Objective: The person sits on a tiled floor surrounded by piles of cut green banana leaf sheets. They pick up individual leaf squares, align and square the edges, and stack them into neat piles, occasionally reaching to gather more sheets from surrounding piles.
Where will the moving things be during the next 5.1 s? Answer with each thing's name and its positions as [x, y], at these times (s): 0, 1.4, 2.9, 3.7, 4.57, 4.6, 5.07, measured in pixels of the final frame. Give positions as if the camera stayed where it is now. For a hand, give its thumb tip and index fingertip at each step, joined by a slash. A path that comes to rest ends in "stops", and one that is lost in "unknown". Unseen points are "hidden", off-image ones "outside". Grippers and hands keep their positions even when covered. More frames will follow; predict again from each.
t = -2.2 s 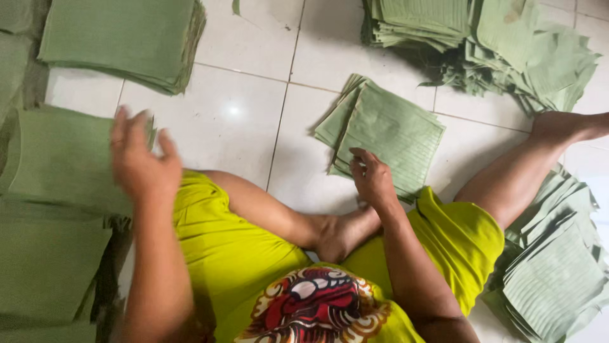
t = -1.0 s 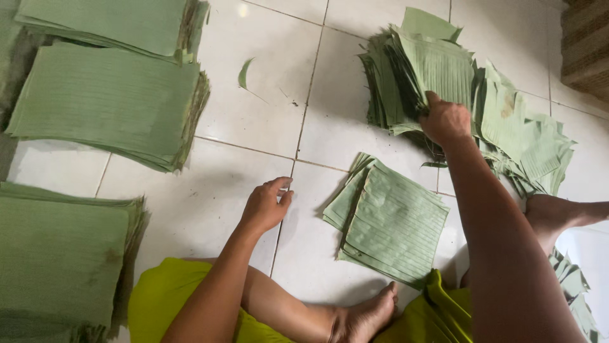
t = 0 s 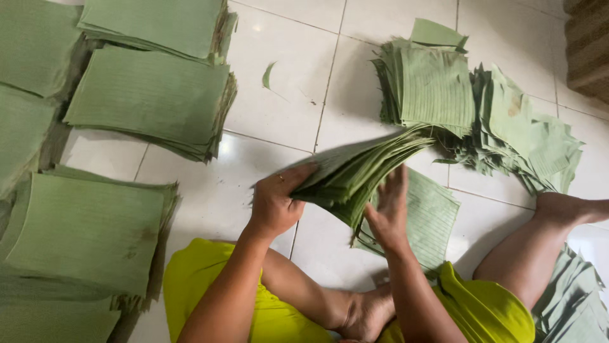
bunch of banana leaf sheets: [357, 171] [321, 156] [299, 153] [297, 149] [279, 159] [278, 160] [300, 162]
banana leaf sheet: hidden hidden [414, 84] [289, 111] stops
left hand: [305, 184]/[312, 169] [291, 161]/[288, 153] [274, 154]/[273, 144] [254, 159]/[250, 152] [271, 161]/[264, 138] [272, 161]/[263, 137] [273, 163]/[265, 144]
right hand: [374, 204]/[403, 164] [345, 165]/[345, 156] [507, 34]/[507, 32] [362, 136]/[352, 130] [298, 131]/[295, 120] [296, 131]/[293, 121] [314, 97]/[320, 97]

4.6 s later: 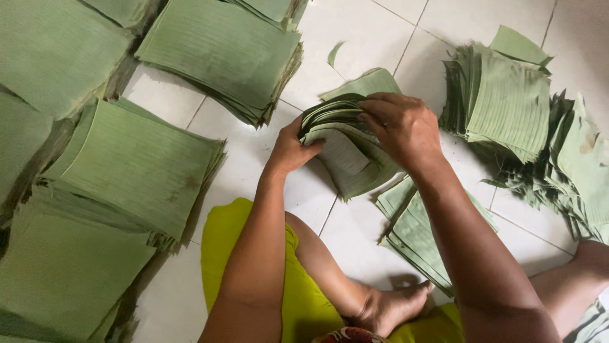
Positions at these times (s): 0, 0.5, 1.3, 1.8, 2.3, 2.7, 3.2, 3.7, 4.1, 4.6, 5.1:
bunch of banana leaf sheets: [344, 141] [361, 150] [283, 106] [355, 137] [344, 152] [357, 151] [350, 148] [369, 160] [366, 149] [374, 169] [370, 167]
few banana leaf sheets: hidden [393, 96] [446, 85] [391, 101] stops
left hand: [323, 141]/[320, 115] [324, 143]/[320, 122] [247, 133]/[242, 103] [295, 133]/[297, 125] [309, 145]/[310, 121] [310, 141]/[312, 129] [314, 145]/[317, 126] [320, 145]/[327, 132] [337, 142]/[333, 132] [341, 166]/[343, 147] [340, 164]/[343, 149]
right hand: [364, 116]/[364, 105] [407, 84]/[414, 86] [479, 131]/[472, 138] [352, 179]/[377, 147] [356, 185]/[364, 162] [390, 170]/[433, 146] [384, 159]/[380, 140] [450, 130]/[409, 121] [375, 183]/[388, 166] [383, 187]/[388, 177] [400, 184]/[413, 153]

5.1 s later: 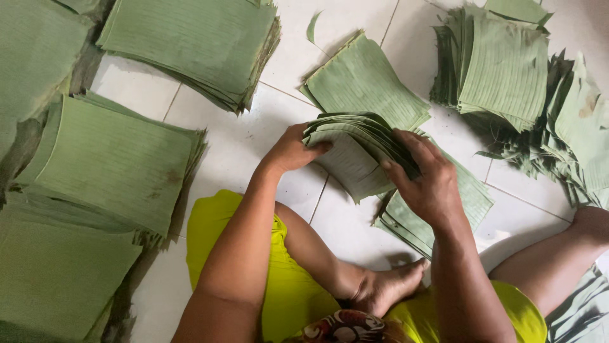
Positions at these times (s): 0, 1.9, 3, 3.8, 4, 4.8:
bunch of banana leaf sheets: [357, 148] [371, 137] [356, 152] [361, 159] [349, 176] [373, 140]
banana leaf sheet: hidden [557, 158] [454, 198] stops
left hand: [327, 146]/[330, 131] [320, 132]/[325, 121] [320, 148]/[325, 124] [322, 131]/[323, 127] [327, 147]/[327, 127] [339, 144]/[337, 119]
right hand: [387, 164]/[400, 131] outside [362, 190]/[393, 145] [402, 146]/[394, 140] [377, 163]/[371, 155] [395, 160]/[409, 135]

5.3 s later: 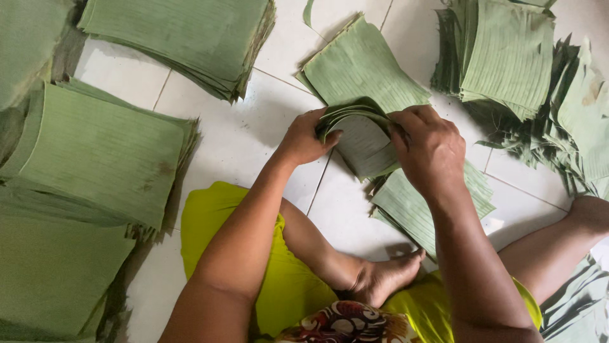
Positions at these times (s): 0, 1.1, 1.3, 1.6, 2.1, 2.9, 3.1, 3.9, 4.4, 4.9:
bunch of banana leaf sheets: [362, 133] [489, 150] [531, 140] [486, 181] [421, 200] [408, 148] [382, 152] [126, 97] [118, 141] [106, 154]
thin stack of banana leaf sheets: hidden hidden [350, 125] [310, 150] [285, 149] stops
left hand: [338, 133]/[338, 112] [339, 131]/[340, 120] [320, 123]/[316, 112] [298, 113]/[283, 87] [371, 159]/[387, 158] [344, 152]/[352, 128] [343, 145]/[347, 134] [114, 147]/[99, 135] [120, 181]/[83, 180] [269, 119]/[261, 109]
right hand: [390, 128]/[393, 112] [530, 154]/[536, 157] [547, 186]/[553, 187] [533, 208]/[541, 207] [475, 177]/[474, 168] [401, 167]/[408, 151] [394, 157]/[398, 145] [380, 191]/[372, 184] [376, 196]/[373, 188] [358, 196]/[351, 170]

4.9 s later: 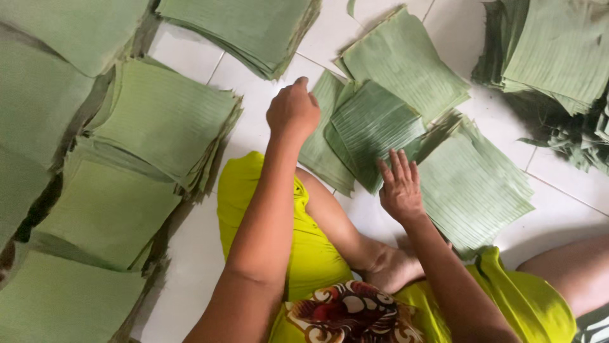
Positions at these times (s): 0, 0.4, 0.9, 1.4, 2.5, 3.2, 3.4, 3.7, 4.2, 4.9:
small glossy banana leaf sheets: [376, 131] [378, 123] [382, 128] [375, 138] [397, 121] [362, 126] [371, 135] [369, 124] [355, 140] [357, 151]
left hand: [306, 99]/[300, 90] [303, 120]/[295, 108] [312, 116]/[312, 106] [313, 115]/[311, 107] [352, 120]/[362, 117] [308, 111]/[308, 106] [313, 118]/[316, 108] [330, 111]/[324, 114] [333, 131]/[325, 126] [335, 145]/[331, 133]
right hand: [386, 185]/[381, 158] [368, 174]/[367, 151] [438, 138]/[447, 127] [378, 178]/[368, 166] [433, 119]/[431, 116] [393, 151]/[429, 127] [417, 142]/[435, 139] [412, 161]/[404, 151] [368, 193]/[361, 188] [400, 132]/[402, 130]

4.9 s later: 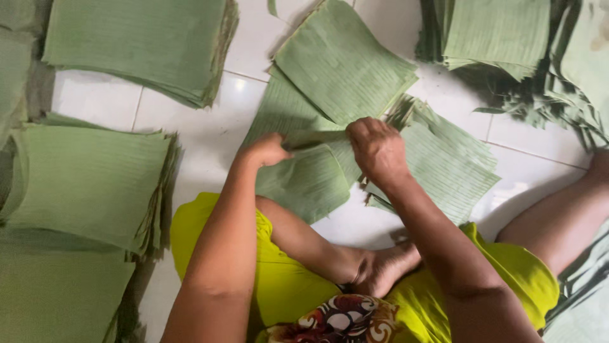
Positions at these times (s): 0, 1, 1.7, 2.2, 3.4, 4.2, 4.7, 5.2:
small glossy banana leaf sheets: [309, 173] [317, 151] [336, 150] [326, 150] [367, 144] [352, 146] [318, 139] [328, 159]
left hand: [294, 155]/[288, 140] [287, 135]/[288, 127] [283, 143]/[290, 138] [301, 141]/[288, 134] [329, 145]/[319, 156] [284, 144]/[287, 141] [297, 131]/[281, 128] [315, 140]/[325, 126]
right hand: [354, 133]/[356, 131] [459, 133]/[462, 119] [385, 134]/[386, 134] [361, 127]/[371, 116] [424, 130]/[428, 119] [401, 123]/[403, 116] [352, 137]/[353, 124] [348, 155]/[351, 132]

